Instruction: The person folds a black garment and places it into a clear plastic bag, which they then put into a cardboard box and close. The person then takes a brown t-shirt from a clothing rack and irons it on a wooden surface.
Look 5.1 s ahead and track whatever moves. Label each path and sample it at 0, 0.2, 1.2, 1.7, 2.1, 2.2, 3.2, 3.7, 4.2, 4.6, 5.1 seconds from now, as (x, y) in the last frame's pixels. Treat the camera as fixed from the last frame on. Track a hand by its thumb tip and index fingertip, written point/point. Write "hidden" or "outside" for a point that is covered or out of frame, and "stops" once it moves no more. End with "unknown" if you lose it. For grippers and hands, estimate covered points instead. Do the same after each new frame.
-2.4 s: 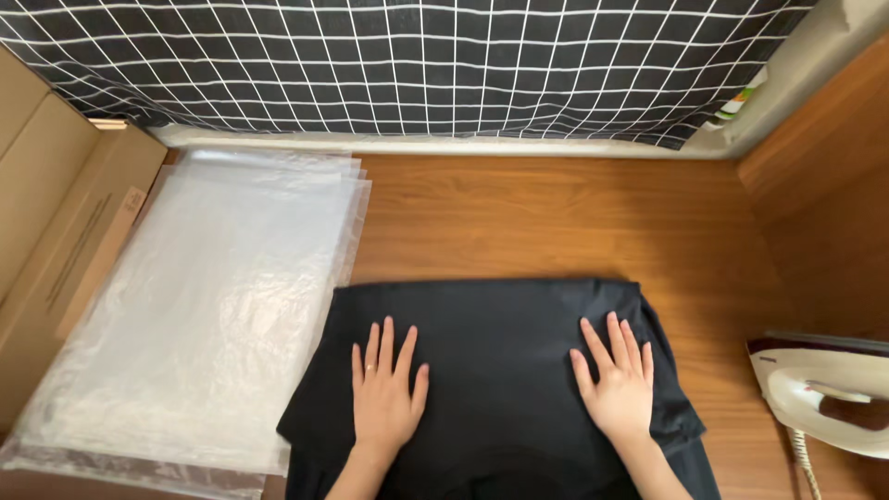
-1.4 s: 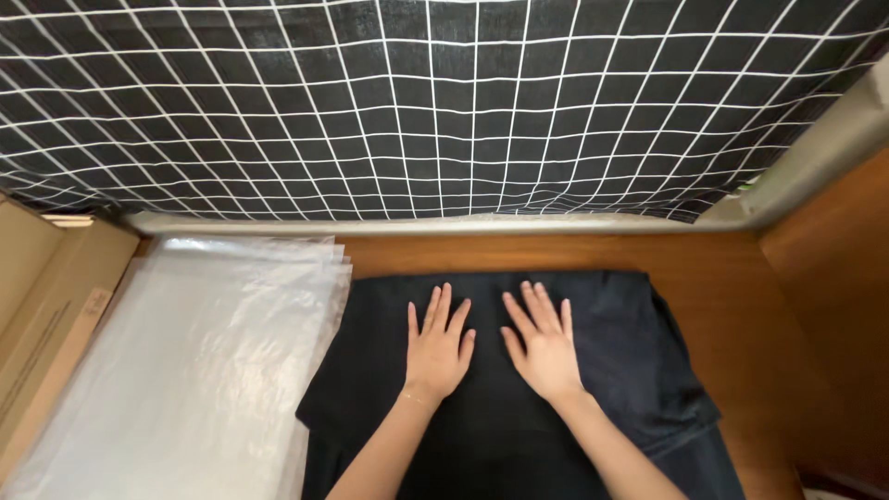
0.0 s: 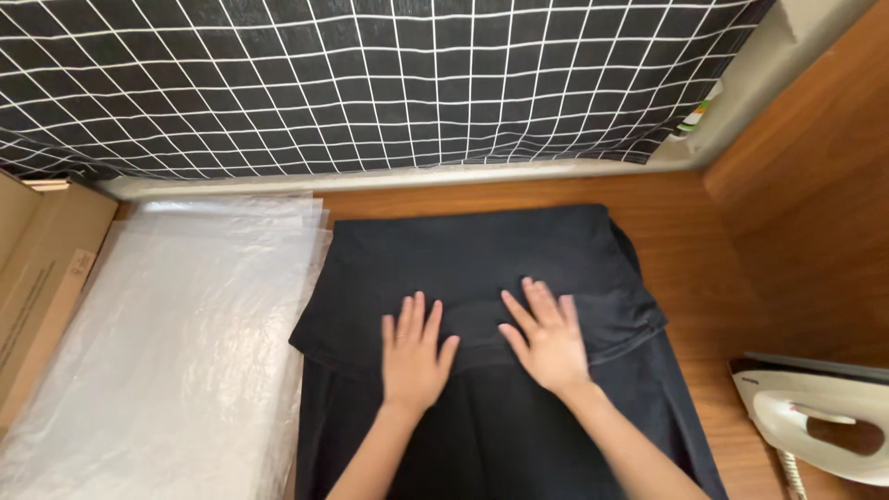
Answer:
black garment: (486, 361) (486, 360) (498, 307) (498, 375) (507, 384) (499, 389) (499, 392) (485, 363) (496, 380) (497, 385) (487, 364)
left hand: (453, 338)/(438, 303) (390, 334)/(372, 302) (348, 205)/(340, 198) (314, 391)/(324, 372) (344, 398)/(344, 389) (341, 437)/(326, 422) (481, 357)/(468, 315) (418, 329)/(401, 291) (416, 336)/(394, 299) (418, 336)/(396, 300) (418, 352)/(387, 320)
right hand: (505, 326)/(504, 295) (573, 309)/(581, 279) (646, 201)/(664, 190) (691, 376)/(685, 352) (675, 381)/(672, 371) (669, 418)/(667, 420) (495, 338)/(498, 301) (509, 319)/(517, 283) (502, 321)/(520, 288) (513, 351)/(527, 319) (580, 360)/(589, 322)

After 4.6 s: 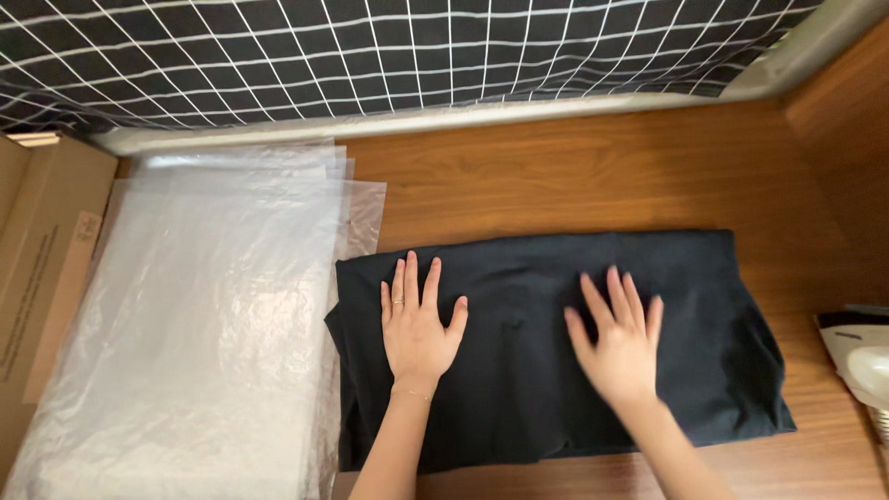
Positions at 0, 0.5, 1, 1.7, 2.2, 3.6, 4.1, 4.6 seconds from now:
black garment: (553, 350) (541, 328) (590, 346) (569, 375) (553, 446) (548, 350) (550, 340) (561, 321)
clear plastic zip bag: (229, 333) (229, 333) (229, 333) (229, 333) (229, 333) (221, 347) (223, 355) (258, 337)
left hand: (463, 299)/(438, 261) (465, 316)/(430, 283) (466, 499)/(452, 414) (401, 468)/(392, 472) (485, 309)/(482, 289) (305, 395)/(293, 373) (366, 356)/(346, 328) (380, 330)/(359, 318)
right hand: (569, 314)/(584, 279) (641, 322)/(654, 281) (532, 479)/(539, 450) outside (671, 400)/(675, 382) (543, 325)/(544, 292) (545, 308)/(544, 276) (547, 286)/(548, 256)

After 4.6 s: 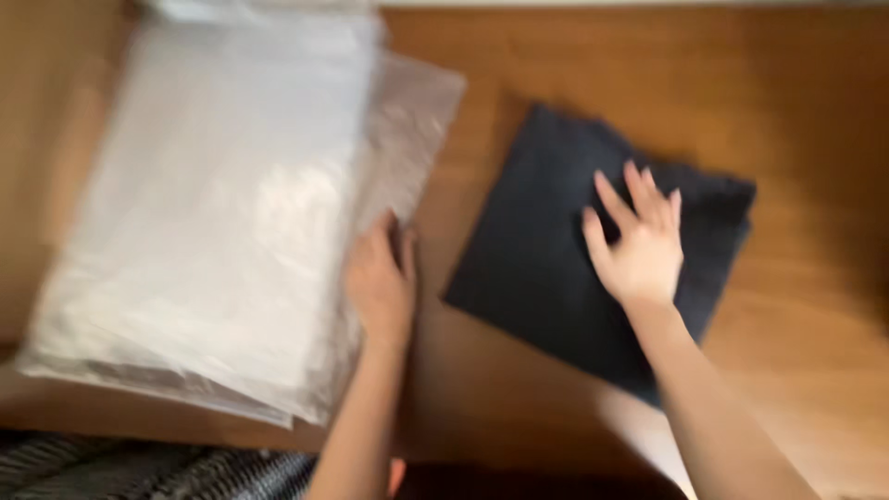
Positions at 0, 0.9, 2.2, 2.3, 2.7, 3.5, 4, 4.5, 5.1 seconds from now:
black garment: (597, 250) (642, 259) (706, 260) (707, 260) (707, 249) (708, 256) (717, 257) (710, 259) (722, 243)
clear plastic zip bag: (285, 222) (396, 254) (341, 191) (340, 190) (373, 179) (411, 206) (434, 212) (367, 209) (390, 239)
left hand: (407, 235)/(388, 219) (453, 309)/(463, 315) (465, 293)/(468, 278) (462, 289)/(465, 279) (457, 287)/(466, 284) (512, 251)/(481, 218) (406, 354)/(440, 335) (474, 261)/(479, 215) (495, 342)/(483, 358)
right hand: (589, 212)/(597, 180) (625, 224)/(632, 192) (670, 232)/(670, 210) (672, 229)/(671, 206) (671, 225)/(671, 201) (671, 224)/(671, 202) (676, 226)/(677, 202) (668, 226)/(672, 203) (660, 216)/(665, 192)

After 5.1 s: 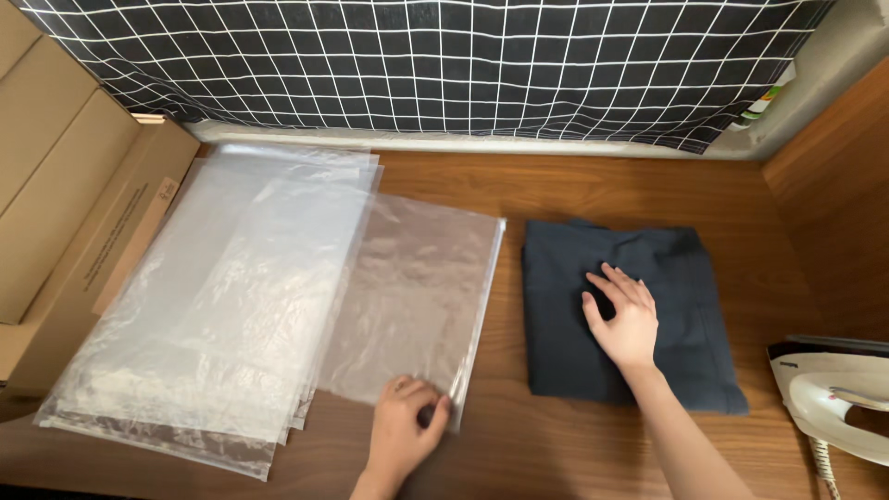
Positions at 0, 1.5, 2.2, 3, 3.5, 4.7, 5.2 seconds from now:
black garment: (625, 314) (625, 312) (625, 312) (625, 312) (625, 315) (563, 339) (564, 354)
clear plastic zip bag: (354, 299) (368, 372) (372, 340) (340, 324) (346, 342) (336, 344) (337, 347)
left hand: (446, 398)/(436, 414) (503, 258)/(507, 256) (457, 201)/(467, 203) (407, 164)/(382, 140) (483, 326)/(472, 297) (486, 350)/(474, 312) (469, 276)/(463, 279)
right hand: (587, 295)/(590, 276) (499, 283)/(495, 270) (503, 290)/(495, 297) (515, 373)/(518, 388) (532, 427)/(535, 353) (520, 415)/(488, 392) (529, 275)/(553, 258)

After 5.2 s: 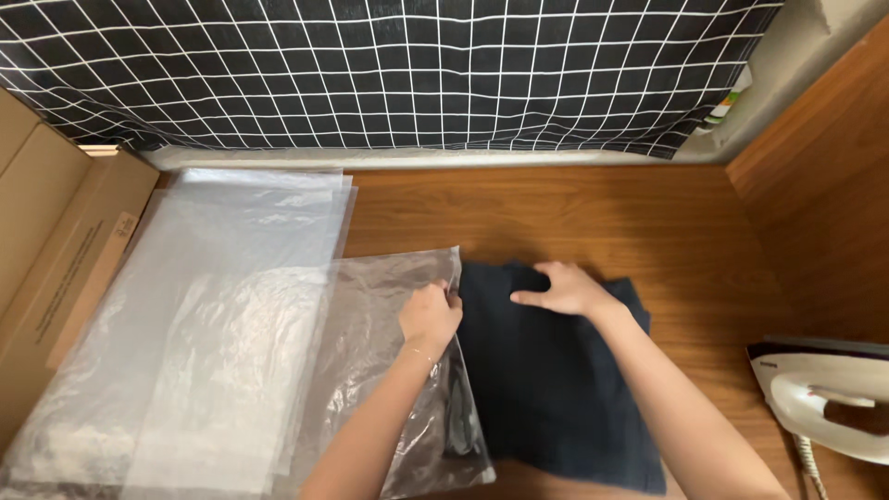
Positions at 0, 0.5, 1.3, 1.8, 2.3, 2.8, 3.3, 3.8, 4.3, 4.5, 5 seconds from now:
black garment: (553, 372) (542, 394) (504, 395) (494, 404) (433, 376) (371, 303) (360, 275) (363, 285) (348, 305) (318, 280) (319, 256)
clear plastic zip bag: (320, 382) (412, 289) (446, 276) (444, 280) (422, 311) (395, 332) (386, 334) (399, 344) (382, 363) (351, 342) (361, 313)
left hand: (452, 297)/(446, 300) (524, 270)/(524, 271) (402, 427)/(381, 385) (404, 424)/(381, 385) (389, 454)/(380, 412) (347, 484)/(348, 447) outside/(327, 472) (321, 469)/(309, 463) (317, 473)/(307, 495) (276, 467)/(267, 483) (271, 467)/(264, 492)
right hand: (512, 294)/(535, 272) (519, 308)/(523, 310) (577, 374)/(581, 387) (566, 442)/(558, 428) (450, 420)/(458, 391) (387, 337)/(395, 325) (384, 305)/(399, 297) (530, 422)/(527, 425) (511, 378)/(528, 405) (500, 355)/(514, 376) (545, 345)/(557, 389)

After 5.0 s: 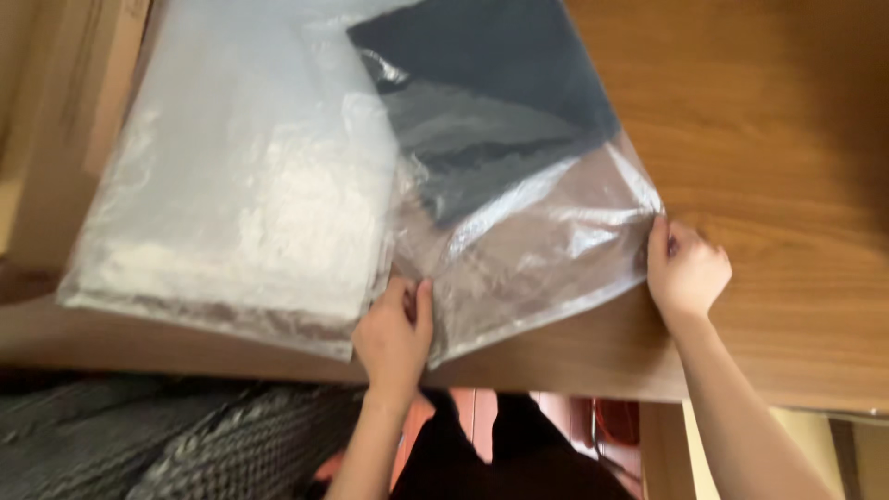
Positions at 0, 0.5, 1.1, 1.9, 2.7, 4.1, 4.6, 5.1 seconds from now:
black garment: (479, 97) (498, 120) (503, 158) (499, 161) (498, 165) (527, 169) (660, 182) (664, 185)
clear plastic zip bag: (500, 167) (506, 181) (523, 215) (520, 217) (515, 221) (551, 234) (646, 244) (639, 250)
left hand: (425, 285)/(415, 308) (451, 348)/(443, 346) (465, 360)/(462, 366) (463, 352)/(461, 371) (457, 360)/(454, 378) (480, 309)/(479, 284) (568, 271)/(561, 250) (550, 304)/(533, 283)
right hand: (664, 220)/(671, 261) (653, 227)/(661, 257) (509, 359)/(502, 375) (478, 346)/(477, 364) (553, 327)/(550, 337) (637, 231)/(614, 222) (742, 290)/(735, 263) (738, 311)/(723, 296)

